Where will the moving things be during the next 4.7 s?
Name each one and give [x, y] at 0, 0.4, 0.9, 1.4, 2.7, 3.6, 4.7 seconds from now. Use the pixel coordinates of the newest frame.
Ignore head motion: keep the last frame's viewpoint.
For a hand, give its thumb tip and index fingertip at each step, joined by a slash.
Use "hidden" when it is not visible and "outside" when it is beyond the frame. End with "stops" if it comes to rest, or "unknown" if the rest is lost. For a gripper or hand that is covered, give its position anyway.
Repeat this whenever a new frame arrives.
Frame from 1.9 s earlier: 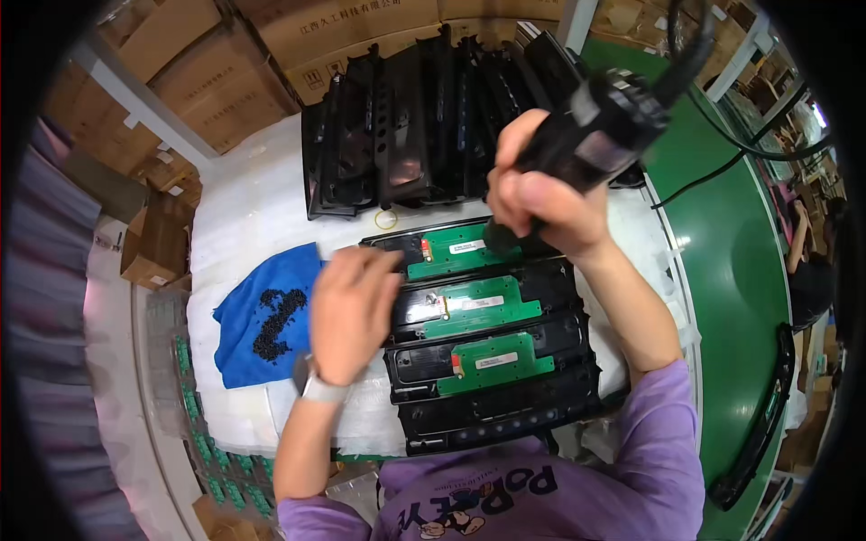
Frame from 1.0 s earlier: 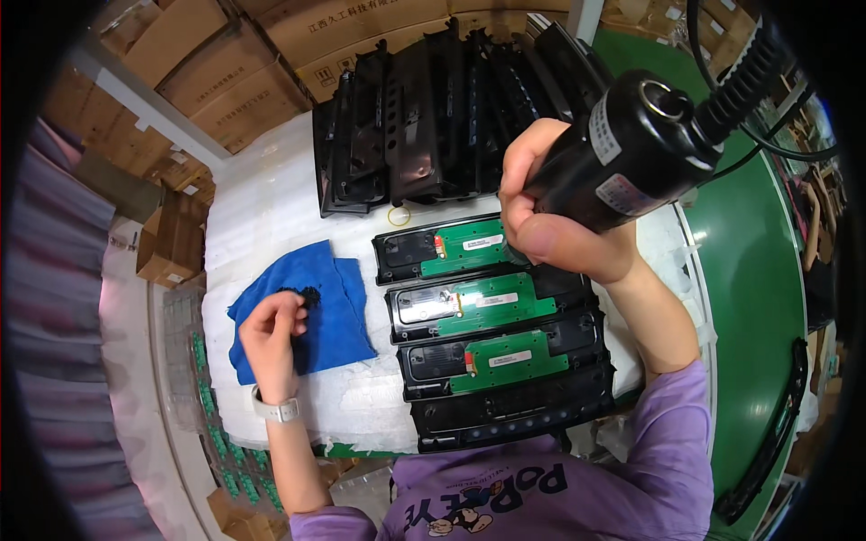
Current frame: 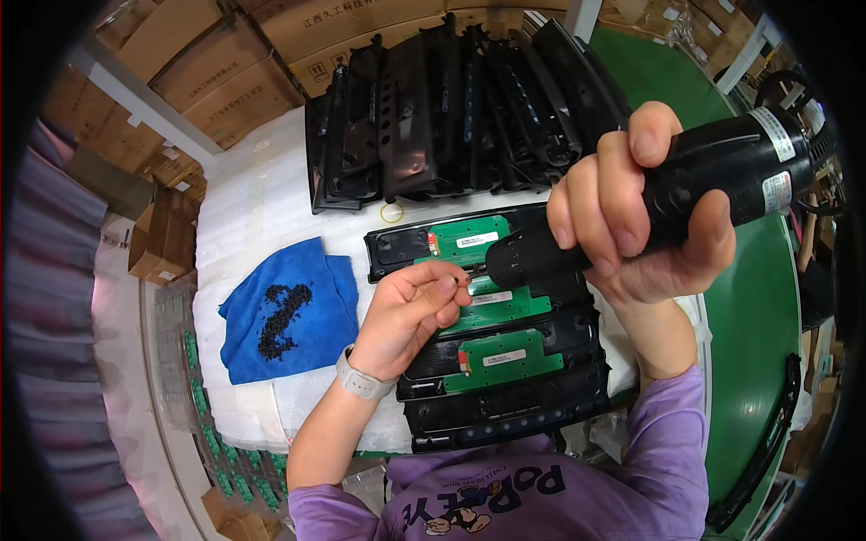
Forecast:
black electric screwdriver: [663, 192] [641, 185] [623, 174] [582, 200] [632, 183] [593, 190] [589, 157]
left hand: [445, 275]/[463, 274] [466, 295]/[471, 286] [389, 239]/[405, 247] [387, 239]/[395, 232] [445, 280]/[452, 269] [474, 321]/[472, 305] [377, 247]/[380, 240]
right hand: [743, 212]/[641, 139] [670, 209]/[577, 157] [578, 204]/[557, 165] [491, 249]/[508, 218] [686, 169]/[609, 145] [608, 142]/[558, 146] [537, 212]/[543, 189]

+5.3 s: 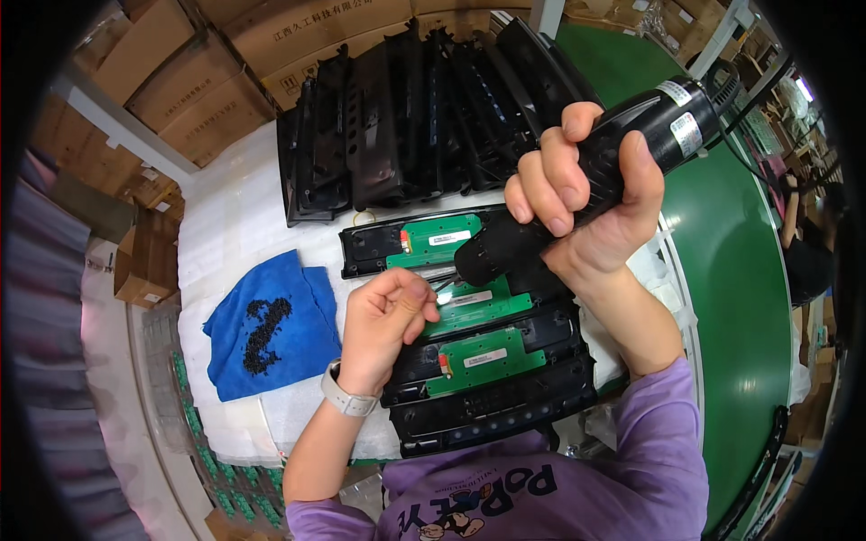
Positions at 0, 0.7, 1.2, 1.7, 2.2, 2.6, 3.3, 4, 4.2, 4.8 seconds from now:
black electric screwdriver: [595, 173] [561, 167] [446, 134] [396, 130] [544, 119] [532, 139] [487, 148] [449, 170] [441, 176] [375, 207]
left hand: [423, 281]/[431, 291] [373, 253]/[392, 255] [316, 244]/[332, 239] [346, 243]/[343, 234] [384, 261]/[391, 267] [402, 277]/[399, 271] [410, 288]/[406, 283] [330, 257]/[324, 233] [332, 252]/[325, 232] [332, 239]/[350, 234]
right hand: [637, 129]/[580, 124] [601, 112]/[550, 114] [387, 171]/[394, 151] [348, 174]/[370, 177] [576, 81]/[511, 77] [563, 96]/[490, 95] [475, 89]/[450, 107] [382, 214]/[386, 181] [375, 223]/[379, 192] [328, 264]/[340, 236]

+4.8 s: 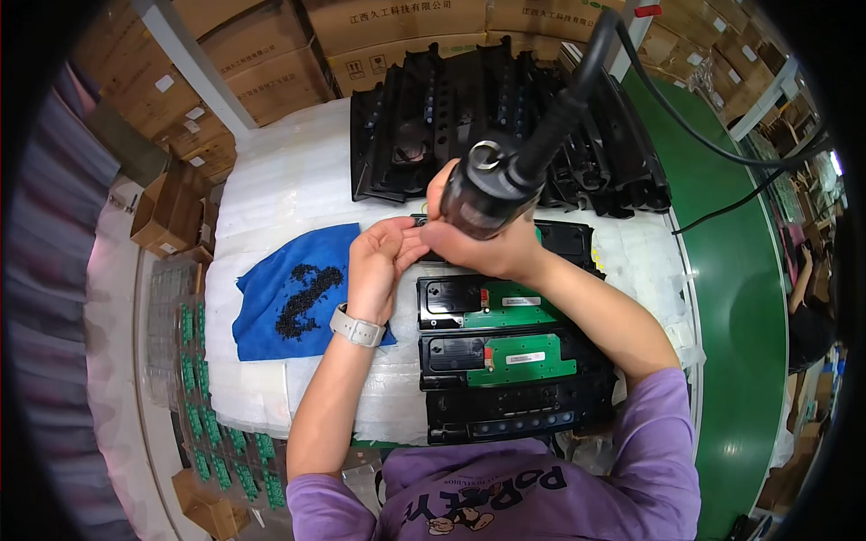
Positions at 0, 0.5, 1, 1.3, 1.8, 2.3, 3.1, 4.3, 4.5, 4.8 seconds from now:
black electric screwdriver: [479, 195] [554, 172] [642, 213] [632, 226] [619, 239] [592, 214] [546, 221] [622, 245] [637, 250] [651, 259]
left hand: [398, 221]/[415, 221] [418, 234]/[420, 234] [494, 288]/[492, 289] [499, 291]/[495, 291] [499, 284]/[494, 297] [493, 266]/[489, 253] [479, 295]/[480, 288] [315, 252]/[317, 250] [359, 221]/[364, 232] [425, 235]/[439, 244]
right hand: [423, 237]/[438, 214] [483, 214]/[480, 184] [705, 169]/[661, 145] [707, 181]/[651, 152] [712, 205]/[653, 170] [624, 172]/[575, 161] [511, 233]/[510, 215] unknown

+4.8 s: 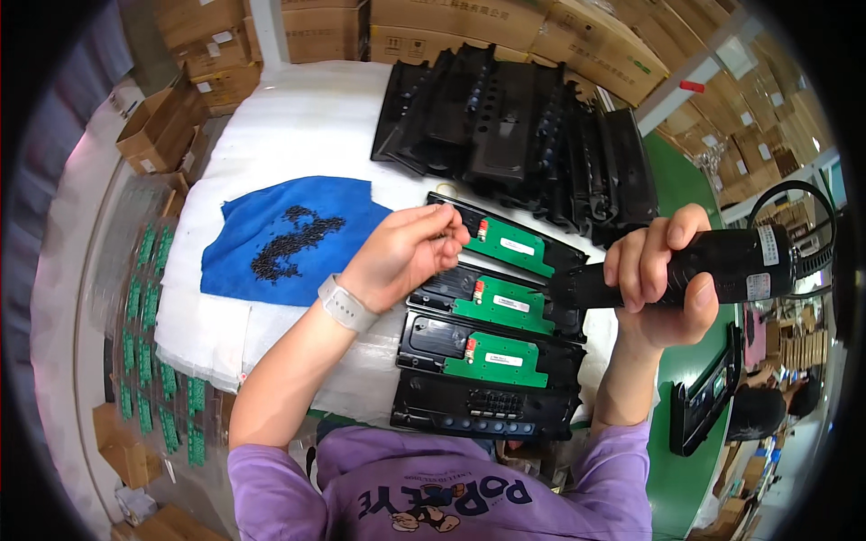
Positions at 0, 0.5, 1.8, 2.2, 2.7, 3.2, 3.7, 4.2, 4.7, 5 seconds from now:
black electric screwdriver: [677, 272] [683, 280] [676, 271] [626, 229] [616, 236] [664, 259] [654, 264] [628, 251] [605, 272] [646, 268]
left hand: [447, 209]/[459, 222] [492, 257]/[492, 272] [492, 304]/[493, 295] [473, 253]/[475, 257] [476, 268]/[478, 268] [491, 280]/[493, 278] [493, 288]/[497, 286] [447, 227]/[462, 231] [459, 240]/[467, 250] [464, 247]/[468, 247]
right hand: [712, 286]/[676, 232] [759, 301]/[725, 237] [720, 274]/[694, 227] [591, 224]/[582, 209] [551, 251]/[562, 237] [716, 264]/[674, 225] [710, 253]/[677, 218] [570, 269]/[567, 239] [522, 295]/[542, 278] [596, 299]/[581, 256]

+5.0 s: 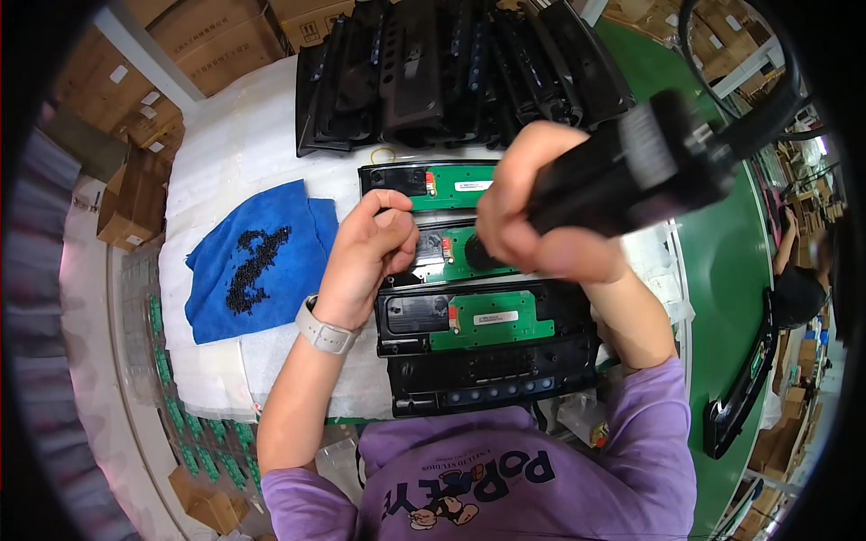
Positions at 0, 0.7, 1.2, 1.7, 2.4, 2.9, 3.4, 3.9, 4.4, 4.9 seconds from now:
black electric screwdriver: [609, 183] [645, 166] [648, 178] [641, 175] [597, 222] [587, 288] [610, 197] [636, 174] [635, 179] [567, 221]
left hand: [407, 213]/[414, 211] [432, 218]/[441, 227] [447, 243]/[446, 253] [462, 261]/[457, 277] [381, 194]/[398, 195] [405, 201]/[412, 208] [403, 203]/[409, 206] [451, 246]/[448, 249] [458, 256]/[457, 257] [387, 198]/[405, 194]
right hand: [536, 251]/[512, 190] [732, 154]/[659, 96] [741, 166]/[669, 99] [727, 155]/[646, 102] [518, 323]/[490, 244] [488, 353]/[498, 300] [562, 263]/[523, 196] [718, 154]/[653, 113] [717, 155]/[646, 111] [463, 284]/[462, 231]

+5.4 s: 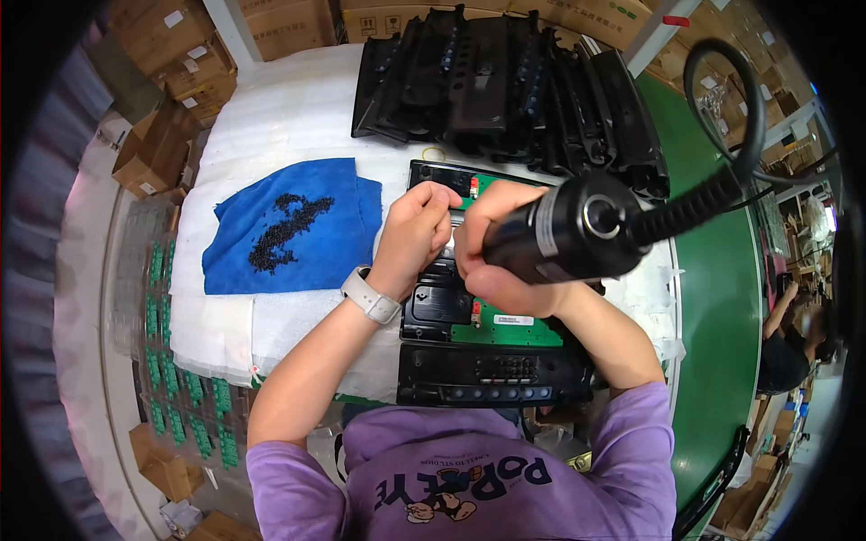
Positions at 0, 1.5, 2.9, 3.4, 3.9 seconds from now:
black electric screwdriver: [555, 233] [639, 198] [659, 205] [708, 247] [705, 252]
left hand: [444, 191]/[458, 203] [500, 269]/[498, 247] [425, 186]/[433, 192] [515, 235]/[522, 248] [523, 264]/[530, 272]
right hand: [459, 281]/[474, 251] [698, 165]/[658, 142] [602, 214]/[609, 197] [743, 257]/[718, 215] [741, 259]/[716, 219]

